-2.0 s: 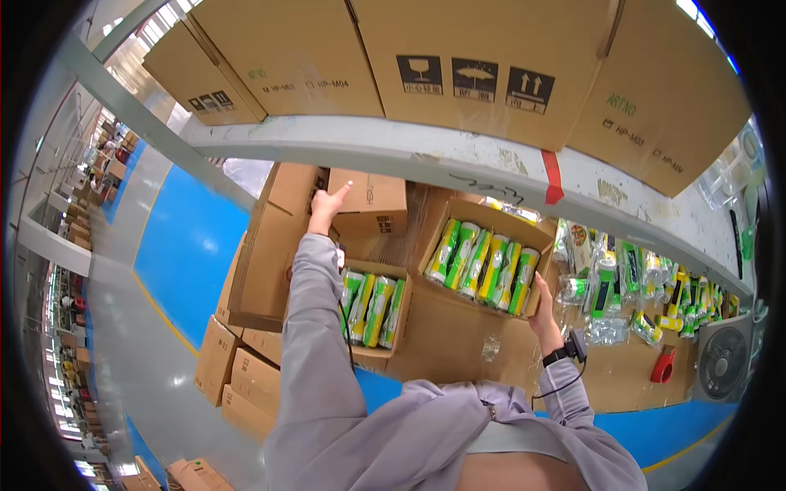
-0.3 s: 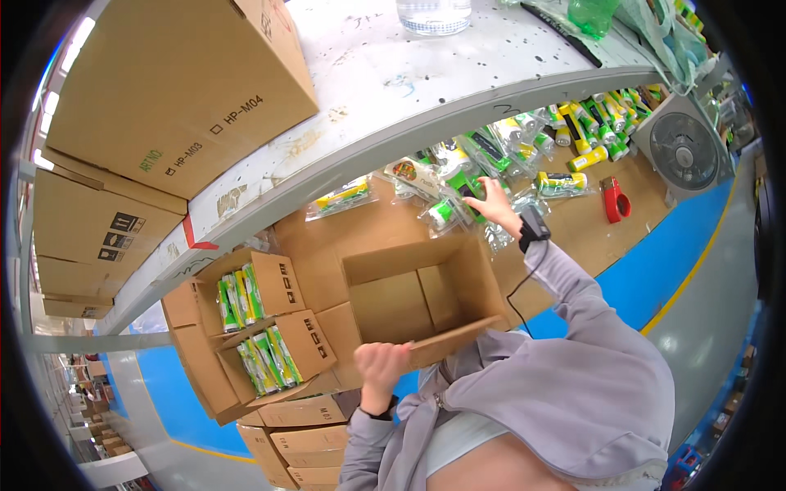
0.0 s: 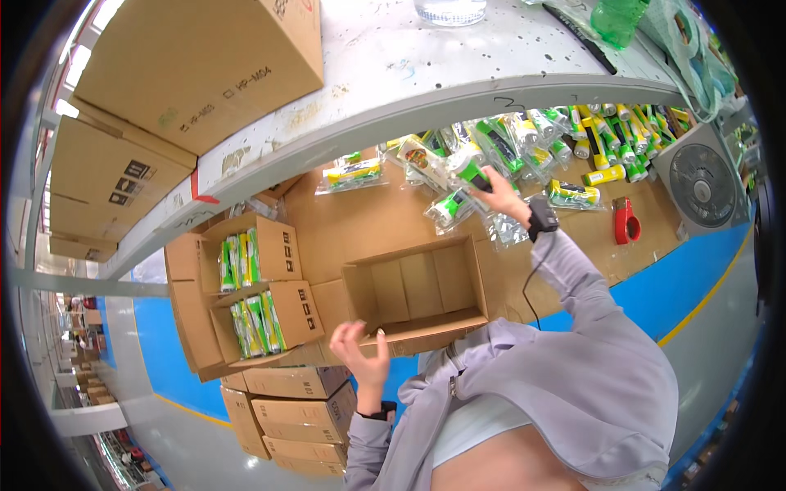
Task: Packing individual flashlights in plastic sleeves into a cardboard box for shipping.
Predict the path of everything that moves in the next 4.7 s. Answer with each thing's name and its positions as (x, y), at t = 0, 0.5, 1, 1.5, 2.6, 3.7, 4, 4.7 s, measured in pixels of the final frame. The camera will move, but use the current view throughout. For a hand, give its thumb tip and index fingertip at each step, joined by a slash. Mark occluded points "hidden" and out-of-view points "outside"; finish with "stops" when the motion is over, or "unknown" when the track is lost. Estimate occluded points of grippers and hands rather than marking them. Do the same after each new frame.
open cardboard box: (414, 295) (464, 272) (490, 270) (491, 271) (477, 277) stops
green flashlight in plastic sleeve: (472, 171) (481, 280) (457, 285) (450, 286) (425, 279) stops
green flashlight in plastic sleeve: (451, 207) (451, 207) (451, 207) (451, 207) (450, 192) (460, 276) (450, 276) (454, 285)
left hand: (381, 334)/(358, 328) (432, 329)/(426, 303) (460, 330)/(441, 302) (456, 334)/(440, 310) (427, 326)/(417, 298) (429, 323)/(422, 293) (431, 321)/(421, 293) (394, 190)/(387, 190)
right hand: (471, 193)/(477, 176) (463, 262)/(472, 279) (460, 265)/(459, 274) (448, 299)/(454, 288) (478, 199)/(460, 184) (463, 281)/(456, 284) (465, 284)/(449, 279) (451, 295)/(465, 292)

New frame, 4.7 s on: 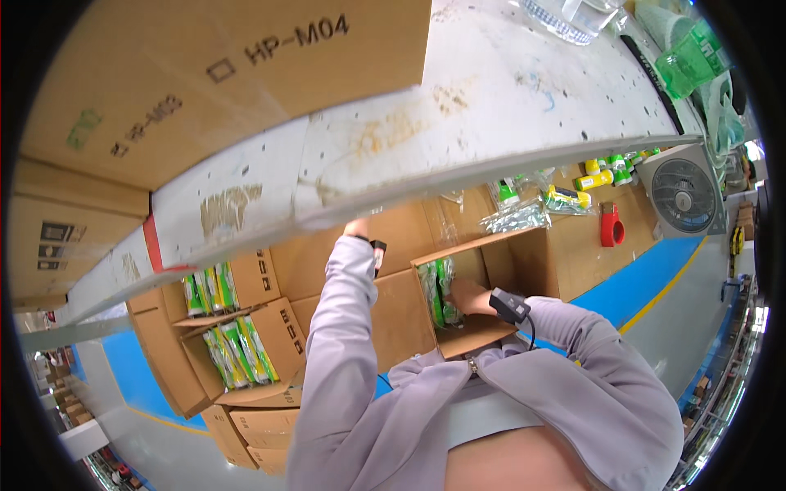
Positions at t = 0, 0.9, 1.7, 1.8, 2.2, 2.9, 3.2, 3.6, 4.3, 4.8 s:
sleeved flashlight with printed card: hidden (483, 229) (477, 280) (472, 275) (469, 280) stops
sleeved flashlight with printed card: hidden hidden hidden hidden hidden hidden (419, 236) (535, 293) (486, 269) (471, 283)
left hand: (386, 188)/(375, 186) (440, 210)/(453, 218) (426, 261)/(425, 242) (424, 261)/(425, 242) (389, 215)/(389, 217) (390, 193)/(396, 193) (433, 277)/(429, 255) (485, 381)/(488, 356) (404, 215)/(405, 216) (440, 181)/(436, 184)
right hand: (445, 301)/(458, 297) (516, 245)/(517, 212) (481, 282)/(480, 280) (473, 280)/(472, 278) (480, 286)/(482, 273) (463, 291)/(477, 287) (470, 250)/(454, 257) (518, 300)/(531, 285) (483, 277)/(493, 270) (475, 291)/(475, 285)

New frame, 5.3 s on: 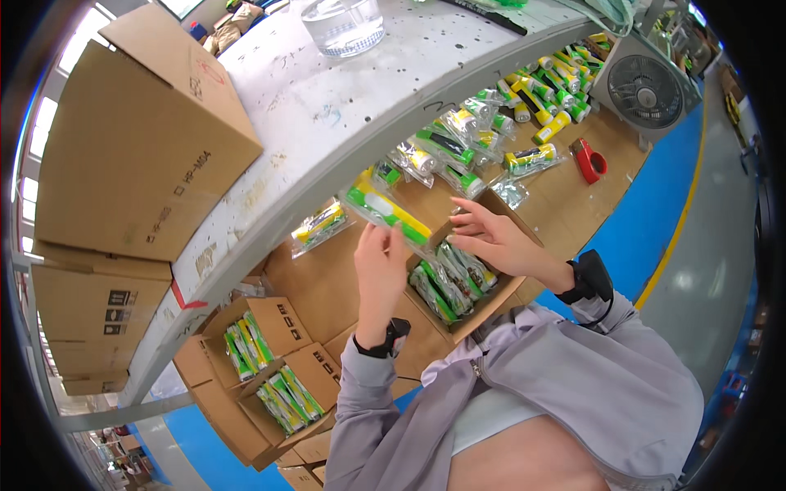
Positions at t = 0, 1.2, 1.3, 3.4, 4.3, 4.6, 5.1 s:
yellow-green flashlight in plastic sleeve: (388, 214) (481, 241) (482, 242) (471, 251) stops
green flashlight in plastic sleeve: hidden (381, 207) (383, 206) (477, 232) (502, 236) (509, 238) (487, 234)
yellow flashlight in plastic sleeve: (319, 225) (319, 225) (319, 225) (319, 225) hidden hidden (343, 291)
left hand: (401, 230)/(401, 234) (377, 243)/(370, 233) (375, 237)/(366, 228) (402, 279)/(399, 257) (334, 244)/(330, 238) (332, 259)/(320, 253) (353, 281)/(341, 281)
right hand: (458, 246)/(455, 208) (490, 250)/(492, 243) (489, 251)/(492, 241) (477, 237)/(477, 229) (528, 274)/(522, 279) (516, 280)/(513, 281) (489, 258)/(495, 250)

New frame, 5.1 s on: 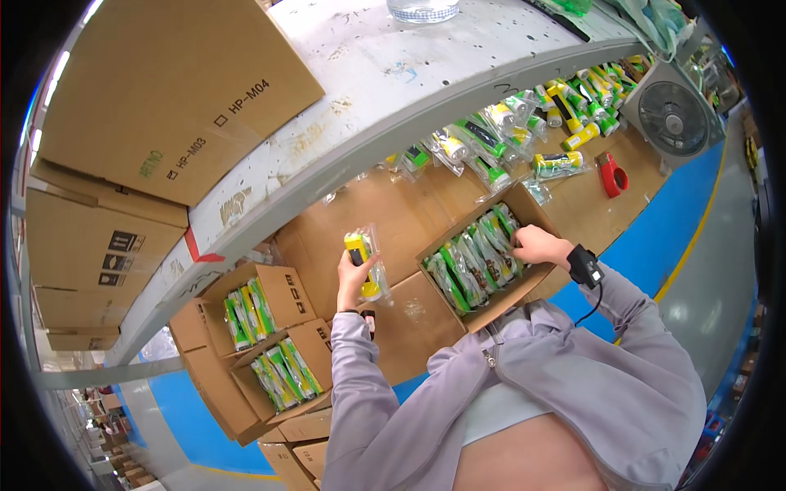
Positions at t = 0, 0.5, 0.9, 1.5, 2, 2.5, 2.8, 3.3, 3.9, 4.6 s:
yellow flashlight in plastic sleeve: (362, 264) (456, 283) (475, 284) (469, 300) (482, 265) (441, 271) (444, 274) (441, 275) (445, 281) (445, 281)
yellow flashlight in plastic sleeve: hidden hidden hidden hidden (404, 142) (410, 154) (413, 162) (418, 174) (437, 229) (458, 265)
left hand: (373, 255)/(360, 254) (454, 256)/(444, 247) (472, 247)/(453, 241) (455, 256)/(450, 256) (386, 260)/(388, 252) (412, 261)/(415, 249) (396, 209)/(391, 203) (428, 191)/(405, 175) (448, 269)/(435, 255) (387, 238)/(388, 230)
right hand: (511, 254)/(518, 247) (473, 261)/(453, 263) (501, 291)/(487, 268) (491, 318)/(483, 295) (479, 270)/(482, 269) (451, 300)/(460, 294) (450, 298)/(470, 289) (445, 300)/(465, 292) (459, 265)/(457, 242) (451, 266)/(465, 263)

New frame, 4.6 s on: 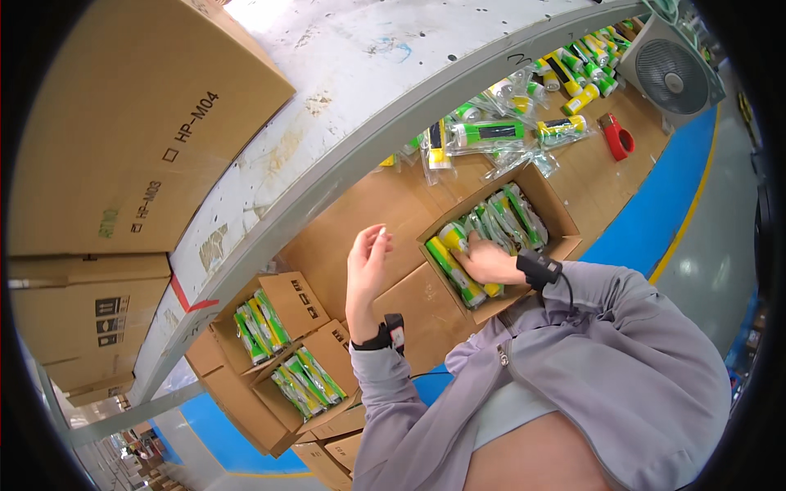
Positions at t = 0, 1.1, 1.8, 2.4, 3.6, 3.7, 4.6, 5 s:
yellow flashlight in plastic sleeve: (470, 258) (472, 251) (478, 256) (504, 278) (500, 292) (500, 296) (470, 251) (473, 254)
yellow flashlight in plastic sleeve: hidden (377, 177) (397, 257) (397, 310) (397, 310) (397, 310) (397, 310) (396, 299)
left hand: (388, 236)/(387, 226) (387, 188)/(377, 187) (390, 271)/(390, 263) (433, 288)/(411, 273) (491, 305)/(491, 299) (489, 307)/(490, 305) (380, 302)/(368, 302) (404, 290)/(384, 293)
right hand: (459, 253)/(473, 246) (454, 248)/(471, 242) (480, 273)/(491, 270) (521, 261)/(509, 269) (511, 267)/(509, 288) (511, 270)/(509, 292) (483, 278)/(485, 242) (485, 279)/(475, 231)

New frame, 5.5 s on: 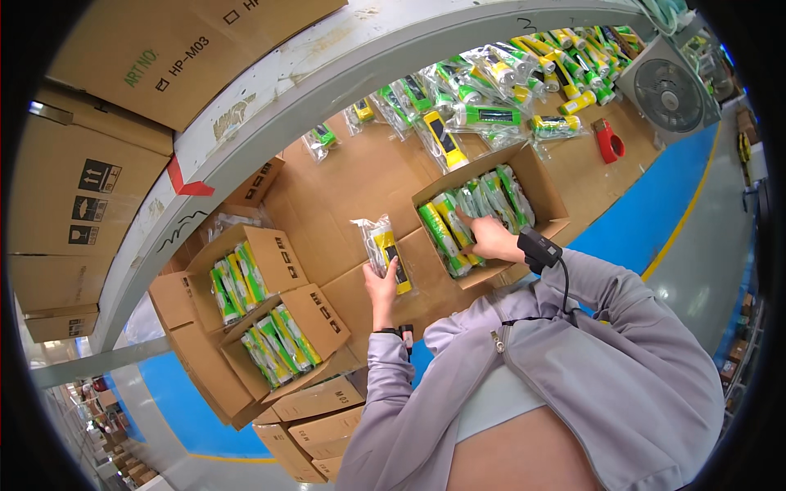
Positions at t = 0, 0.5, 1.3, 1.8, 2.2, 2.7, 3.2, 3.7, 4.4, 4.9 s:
yellow flashlight in plastic sleeve: (387, 254) (450, 251) (548, 200) (485, 215) (483, 217) (472, 216) stops
yellow flashlight in plastic sleeve: (443, 139) (443, 139) (443, 139) (443, 139) (443, 139) (443, 139) (439, 133) (522, 173) (503, 197) (487, 191)
left hand: (395, 258)/(380, 261) (429, 268)/(409, 243) (540, 264)/(508, 214) (498, 268)/(495, 252) (359, 204)/(362, 198) (437, 145)/(429, 155) (416, 136)/(414, 137) (443, 175)/(452, 173) (409, 152)/(433, 157) (393, 120)/(384, 127)
right hand: (468, 252)/(463, 207) (458, 260)/(438, 226) (532, 222)/(523, 202) (496, 238)/(488, 237) (485, 203)/(485, 194) (462, 217)/(476, 214) (462, 214)/(476, 214) (506, 198)/(502, 136) (487, 207)/(500, 191) (473, 205)/(492, 201)

